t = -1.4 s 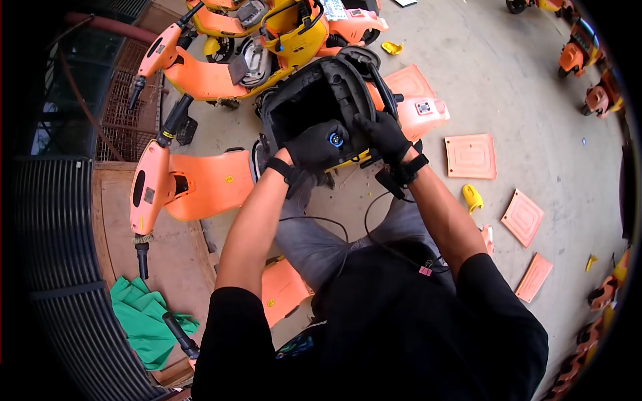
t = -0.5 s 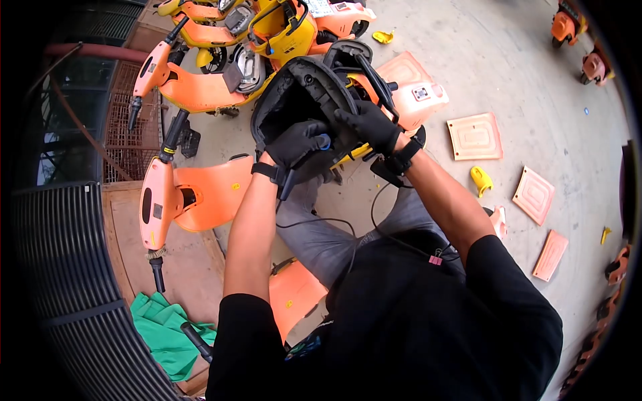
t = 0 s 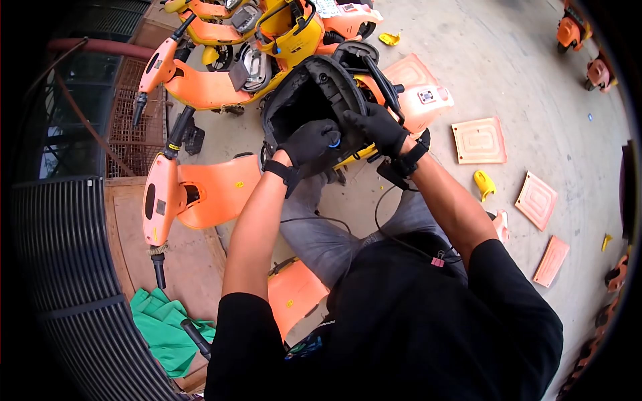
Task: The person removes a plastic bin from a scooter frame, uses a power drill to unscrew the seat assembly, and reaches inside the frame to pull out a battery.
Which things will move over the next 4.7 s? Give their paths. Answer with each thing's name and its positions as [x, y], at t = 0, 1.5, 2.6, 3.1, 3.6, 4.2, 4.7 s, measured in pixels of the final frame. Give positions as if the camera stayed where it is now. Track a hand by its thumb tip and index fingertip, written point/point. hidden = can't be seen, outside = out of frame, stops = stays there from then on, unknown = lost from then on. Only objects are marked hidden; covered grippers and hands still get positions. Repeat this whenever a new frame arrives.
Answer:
black plastic storage bin: [312, 106] [311, 108] [304, 92] outside [499, 88] [488, 123] [469, 82]
left hand: [338, 136]/[336, 136] [339, 128]/[341, 131] [268, 144]/[258, 134] [240, 155]/[235, 148] [296, 151]/[292, 144] [345, 153]/[342, 148] [402, 123]/[396, 118]
right hand: [347, 110]/[344, 113] [347, 112]/[345, 114] [344, 77]/[340, 81] [446, 5]/outside [515, 88]/[513, 90] [501, 135]/[498, 133] [474, 115]/[472, 116]

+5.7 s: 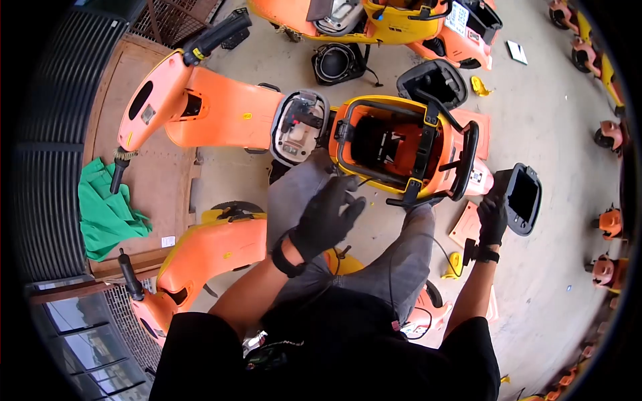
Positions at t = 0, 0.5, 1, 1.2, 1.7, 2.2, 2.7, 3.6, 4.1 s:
left hand: [362, 201]/[357, 181] [267, 187]/[270, 176] [305, 202]/[307, 194] [337, 223]/[337, 210] [326, 208]/[326, 198] [298, 184]/[300, 188] [269, 208]/[267, 213] [476, 154]/[465, 150] [470, 155]/[468, 160]
right hand: [499, 200]/[494, 193] [462, 143]/[469, 147] [463, 138]/[471, 142] [463, 139]/[468, 146] [461, 138]/[467, 138] [461, 143]/[463, 149] [462, 152]/[460, 158] [485, 86]/[484, 91] [460, 104]/[456, 103]

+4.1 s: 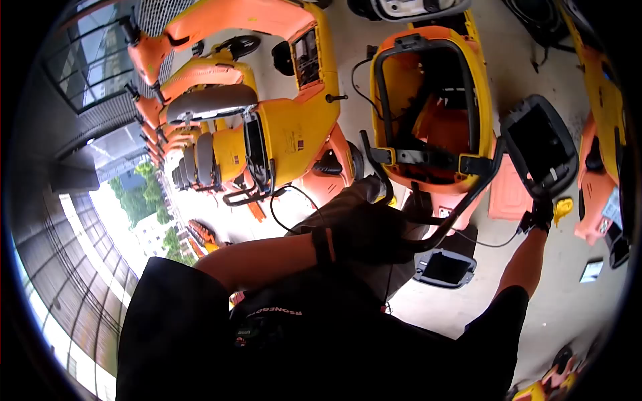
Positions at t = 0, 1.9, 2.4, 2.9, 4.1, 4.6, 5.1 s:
black plastic storage bin: [540, 145] [103, 257] [178, 222] [212, 277] [243, 228] [264, 185] [300, 176]
left hand: [400, 238]/[407, 230] [142, 261]/[140, 258] [169, 300]/[164, 294] [218, 295]/[221, 292] [255, 243]/[257, 240] [272, 201]/[275, 198] [310, 196]/[313, 193]

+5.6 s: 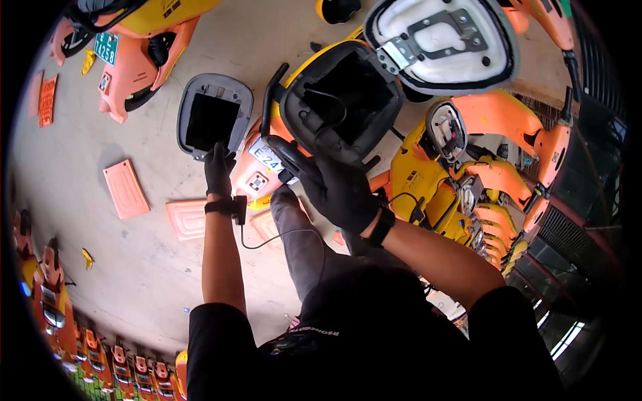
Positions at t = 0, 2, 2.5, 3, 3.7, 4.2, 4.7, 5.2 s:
black plastic storage bin: [215, 117] hidden hidden hidden hidden hidden [238, 167] [238, 167]
blue cordless power drill: hidden [455, 136] [449, 134] [463, 121] [474, 101] [496, 135] [500, 152] [475, 174]
left hand: [218, 141]/[224, 141] [235, 225]/[231, 233] [277, 217]/[279, 225] [276, 225]/[275, 228] [335, 185]/[320, 193] [335, 182]/[317, 187] [344, 186]/[325, 187] [347, 196]/[321, 196]
right hand: [308, 176]/[312, 159] [450, 150]/[448, 148] [441, 148]/[437, 140] [459, 129]/[461, 134] [483, 113]/[480, 112] [499, 151]/[496, 139] [493, 167]/[485, 151] [462, 185]/[450, 176]

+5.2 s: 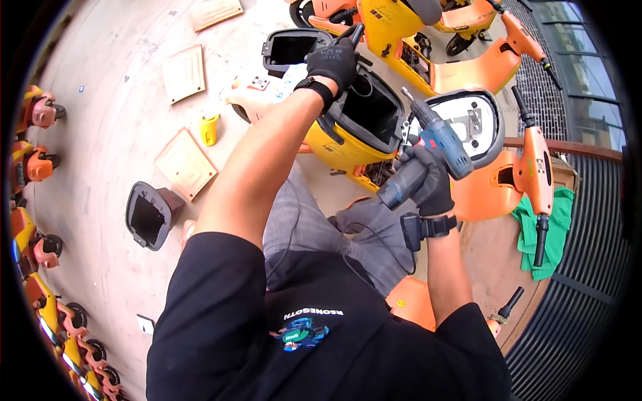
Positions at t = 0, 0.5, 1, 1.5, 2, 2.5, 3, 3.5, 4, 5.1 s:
blue cordless power drill: [436, 145] [398, 107] [384, 92] [378, 75] [377, 70] [379, 71] stops
left hand: [352, 56]/[356, 30] [364, 37]/[352, 38] [361, 36]/[362, 27] [361, 36]/[362, 28] [359, 32]/[355, 36] [357, 32]/[353, 36] [356, 31]/[350, 39] [357, 31]/[351, 40] [356, 35]/[349, 38] [352, 36]/[348, 37]
right hand: [418, 147]/[410, 140] [383, 130]/[378, 120] [389, 113]/[376, 103] [388, 94]/[377, 88] stops

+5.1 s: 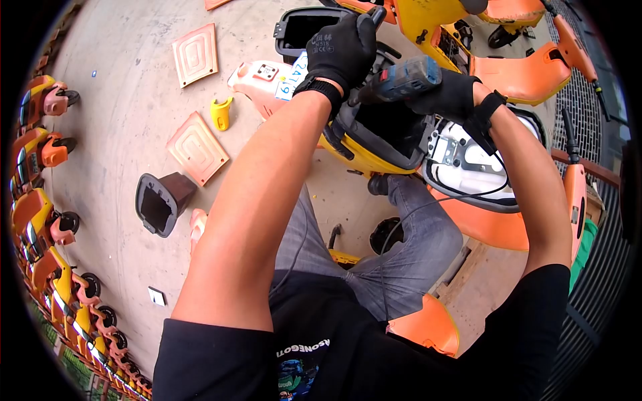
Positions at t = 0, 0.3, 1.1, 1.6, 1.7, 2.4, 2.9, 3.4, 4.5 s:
blue cordless power drill: [406, 79] [412, 80] [507, 128] [489, 133] [491, 129] [501, 122] [498, 117] [490, 110] [428, 92]
left hand: [366, 25]/[361, 27] [368, 26]/[362, 28] [368, 25]/[358, 32] [364, 24]/[356, 23] [385, 40]/[380, 31] [356, 105]/[360, 101] [343, 105]/[342, 97] [329, 11]/[312, 4] [378, 22]/[362, 27]
right hand: [415, 103]/[402, 93] [419, 106]/[406, 92] [495, 123]/[483, 105] [478, 128]/[469, 114] [478, 128]/[470, 116] [488, 120]/[479, 109] [484, 118]/[477, 106] [477, 114]/[469, 102] [416, 108]/[417, 107]

